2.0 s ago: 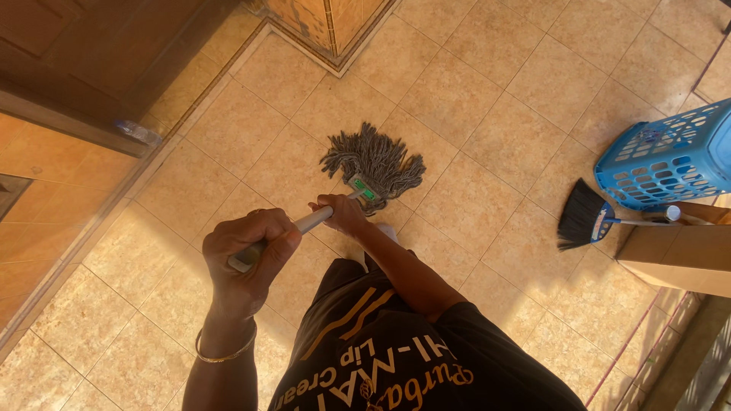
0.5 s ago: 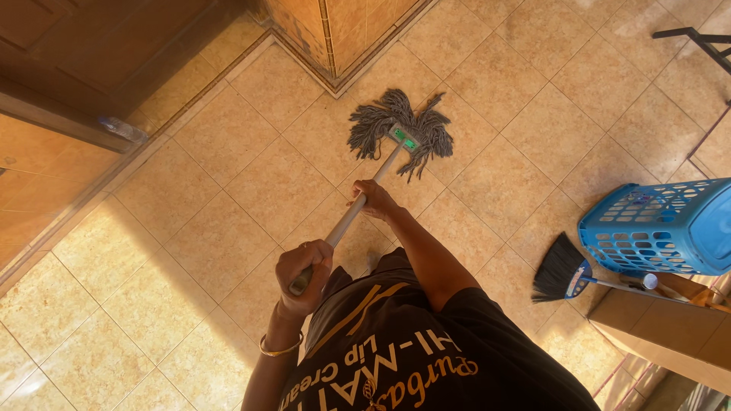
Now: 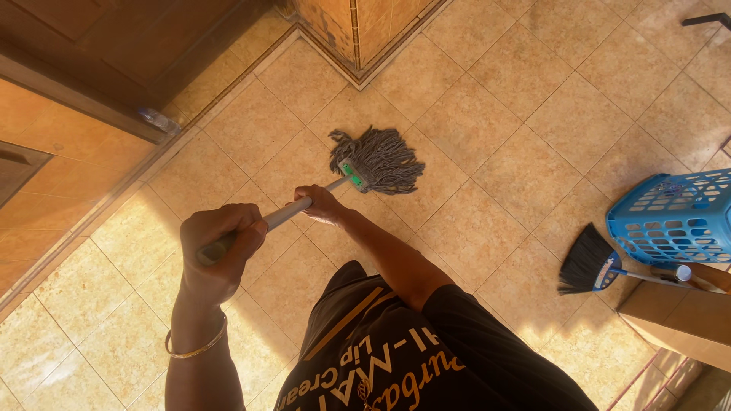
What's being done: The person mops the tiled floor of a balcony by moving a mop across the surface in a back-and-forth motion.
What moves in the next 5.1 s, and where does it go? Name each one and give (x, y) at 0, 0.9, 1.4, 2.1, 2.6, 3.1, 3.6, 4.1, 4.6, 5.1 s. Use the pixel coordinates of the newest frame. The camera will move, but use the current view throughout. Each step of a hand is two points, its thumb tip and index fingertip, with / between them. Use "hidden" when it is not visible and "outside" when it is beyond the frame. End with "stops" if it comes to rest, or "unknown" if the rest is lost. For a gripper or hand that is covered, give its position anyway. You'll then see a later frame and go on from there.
grey string mop: (352, 176) (452, 142) (519, 127) (379, 213) (336, 263) (455, 262) (484, 238) (361, 297) (390, 332) (547, 310)
left hand: (259, 226)/(249, 244) (391, 228)/(371, 238) (449, 202)/(437, 207) (330, 340)/(331, 355) outside (364, 402)/(339, 407) (369, 331)/(350, 341) outside outside outside
right hand: (293, 206)/(301, 204) (396, 197)/(399, 195) (444, 174)/(455, 183) (317, 251)/(331, 253) (306, 298)/(311, 289) (392, 290)/(396, 284) (397, 251)/(408, 258) (290, 314)/(297, 311) (337, 338)/(344, 336) (455, 319)/(461, 320)

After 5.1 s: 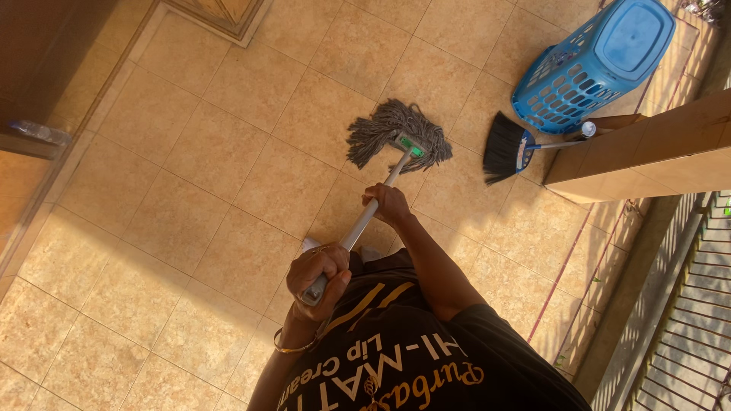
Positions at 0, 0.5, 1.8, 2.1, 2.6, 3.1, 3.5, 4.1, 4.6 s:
grey string mop: (410, 147) (414, 152) (451, 185) (488, 137) (455, 157) (409, 147) (477, 66) (449, 60) (368, 51)
left hand: (350, 269)/(331, 282) (329, 284)/(314, 298) (411, 310)/(390, 326) (446, 270)/(434, 280) (386, 260)/(375, 285) (434, 221)/(426, 243) (444, 147)/(428, 153) (319, 124)/(315, 145) (346, 87)/(342, 113)
right hand: (367, 207)/(372, 205) (354, 213)/(368, 211) (393, 232)/(394, 229) (419, 192)/(426, 199) (365, 209)/(383, 211) (358, 200)/(371, 203) (409, 141)/(415, 143) (358, 150)/(373, 150) (321, 153)/(325, 152)

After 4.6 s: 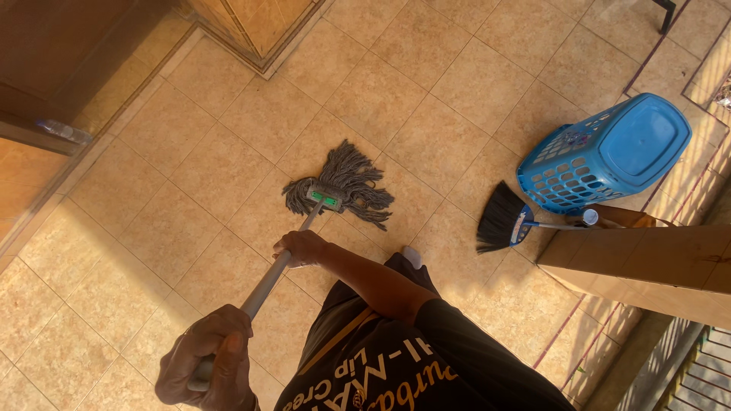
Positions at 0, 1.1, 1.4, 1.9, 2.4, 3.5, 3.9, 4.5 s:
grey string mop: (323, 199) (524, 54) (489, 84) (397, 120) (463, 35) (335, 13) outside outside
left hand: (237, 332)/(229, 358) (463, 145)/(455, 145) (379, 124)/(378, 133) (396, 183)/(392, 202) (453, 154)/(442, 158) outside outside outside
right hand: (277, 263)/(283, 260) (447, 138)/(458, 137) (390, 145)/(400, 145) (341, 189)/(355, 192) (412, 134)/(420, 134) (298, 87)/(294, 78) (327, 83)/(339, 87) (443, 49)/(450, 56)

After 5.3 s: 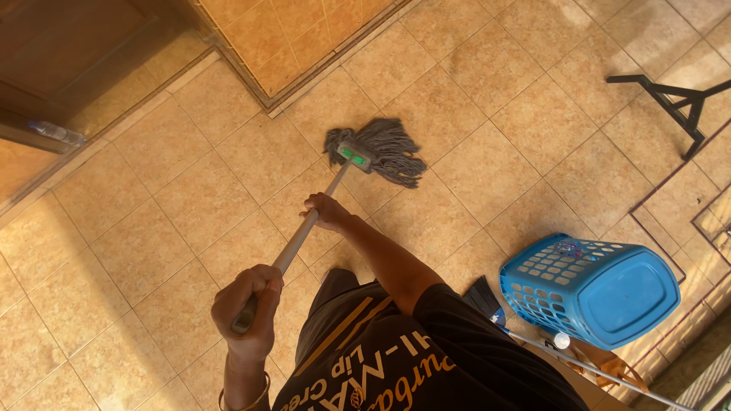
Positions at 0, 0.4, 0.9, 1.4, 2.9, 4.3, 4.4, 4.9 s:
grey string mop: (352, 156) (334, 139) (472, 163) (477, 162) (413, 76) outside outside outside
left hand: (273, 282)/(271, 296) (283, 263)/(270, 283) (438, 210)/(410, 209) (460, 153)/(434, 161) (323, 67)/(304, 65) outside outside outside
right hand: (302, 216)/(315, 215) (308, 208)/(317, 208) (424, 179)/(433, 184) (441, 158)/(444, 167) (374, 119)/(381, 120) (315, 51)/(330, 53) (327, 42)/(340, 46) (437, 21)/(440, 13)

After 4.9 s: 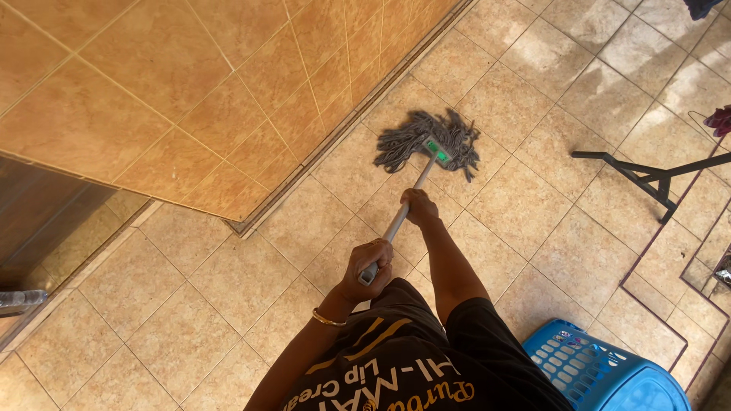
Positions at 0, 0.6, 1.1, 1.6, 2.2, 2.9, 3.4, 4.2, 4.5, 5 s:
grey string mop: (436, 152) (373, 192) (242, 254) (310, 275) (454, 256) (387, 283) (292, 374) (512, 356) (517, 348) (398, 368)
left hand: (388, 268)/(376, 268) (278, 261)/(263, 272) (132, 320)/(111, 346) (261, 378)/(237, 396) (425, 366)/(408, 366) (337, 395)/(320, 410) outside outside outside outside
right hand: (402, 210)/(404, 202) (337, 222)/(331, 218) (233, 269)/(229, 260) (289, 289)/(300, 289) (407, 265)/(413, 269) (334, 282)/(347, 287) (269, 367)/(284, 365) (429, 347)/(436, 348) (428, 339)/(437, 341) (323, 345)/(336, 347)

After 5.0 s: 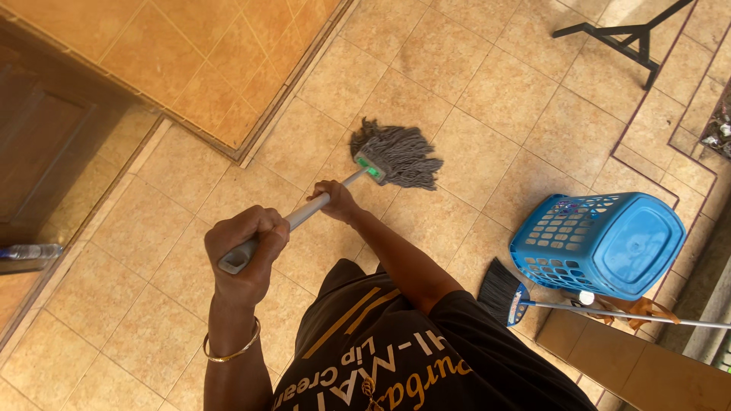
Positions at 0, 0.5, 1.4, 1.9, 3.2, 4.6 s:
grey string mop: (369, 168) (308, 237) (446, 218) (369, 249) (505, 311) outside
left hand: (280, 228)/(257, 250) (235, 342)/(227, 370) (362, 284)/(344, 294) (264, 328)/(238, 357) outside outside
right hand: (308, 201)/(321, 202) (281, 274)/(294, 272) (393, 235)/(400, 239) (312, 257)/(326, 258) (425, 309)/(432, 315) outside

